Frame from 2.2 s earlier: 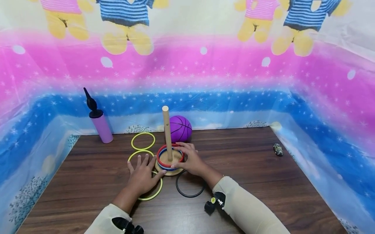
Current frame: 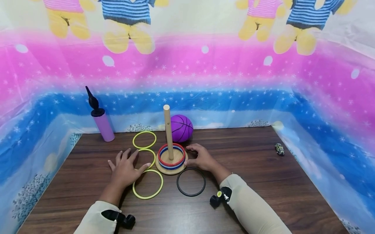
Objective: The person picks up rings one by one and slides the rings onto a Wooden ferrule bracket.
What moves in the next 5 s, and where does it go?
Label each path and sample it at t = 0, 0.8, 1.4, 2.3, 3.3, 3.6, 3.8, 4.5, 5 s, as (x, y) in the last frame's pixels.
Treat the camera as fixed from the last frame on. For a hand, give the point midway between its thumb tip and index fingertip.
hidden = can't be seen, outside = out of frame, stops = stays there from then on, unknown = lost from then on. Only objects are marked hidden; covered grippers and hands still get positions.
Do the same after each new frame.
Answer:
yellow plastic ring: (142, 159) (142, 159) (142, 159) (141, 159) (141, 151) (142, 148) (142, 144) (142, 120) (149, 107)
left hand: (142, 155) (145, 157) (146, 157) (144, 157) (144, 151) (145, 147) (145, 143) (145, 120) (152, 108)

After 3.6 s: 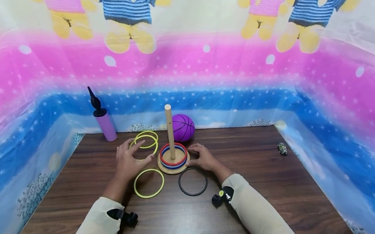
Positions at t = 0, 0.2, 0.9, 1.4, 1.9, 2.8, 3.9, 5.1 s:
yellow plastic ring: (144, 148) (143, 144) (144, 120) (150, 107) (163, 109) (171, 132) (173, 148) (174, 153)
left hand: (147, 147) (146, 142) (146, 120) (153, 108) (163, 109) (169, 130) (174, 148) (173, 152)

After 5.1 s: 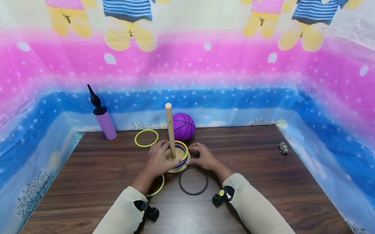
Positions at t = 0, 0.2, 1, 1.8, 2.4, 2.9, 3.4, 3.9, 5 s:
left hand: (174, 151) (174, 151) (164, 144) (150, 139) (149, 138) (148, 137) stops

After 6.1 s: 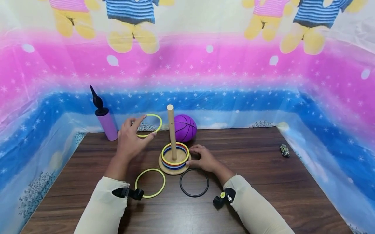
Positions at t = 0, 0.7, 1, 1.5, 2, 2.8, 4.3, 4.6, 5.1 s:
yellow plastic ring: (148, 125) (152, 108) (159, 110) (167, 120) (170, 132) (172, 145) (176, 151) stops
left hand: (149, 123) (153, 108) (160, 110) (167, 119) (169, 132) (171, 144) (173, 150) (173, 150) (168, 149)

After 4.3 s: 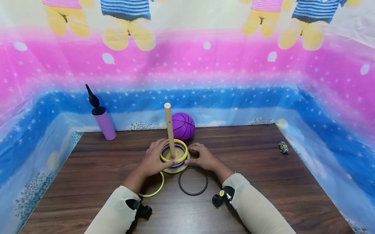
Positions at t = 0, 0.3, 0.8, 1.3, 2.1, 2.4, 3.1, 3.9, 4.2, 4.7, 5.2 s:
yellow plastic ring: (149, 182) (149, 182) (149, 182) (149, 182) (149, 182) (149, 182) (148, 180) (143, 165) (142, 160) (138, 149) (139, 128)
left hand: (171, 149) (172, 148) (167, 147) (158, 155) (151, 171) (149, 176) (149, 177) (145, 163) (144, 158) (140, 147) (142, 126)

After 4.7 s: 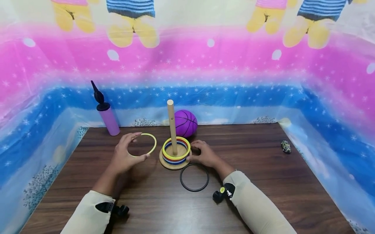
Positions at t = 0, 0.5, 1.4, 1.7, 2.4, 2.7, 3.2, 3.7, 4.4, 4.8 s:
yellow plastic ring: (141, 145) (142, 125) (152, 103) (161, 109) (170, 126) (171, 133) (174, 140) (175, 144) stops
left hand: (143, 143) (145, 122) (154, 102) (161, 107) (170, 124) (171, 131) (173, 139) (175, 144) stops

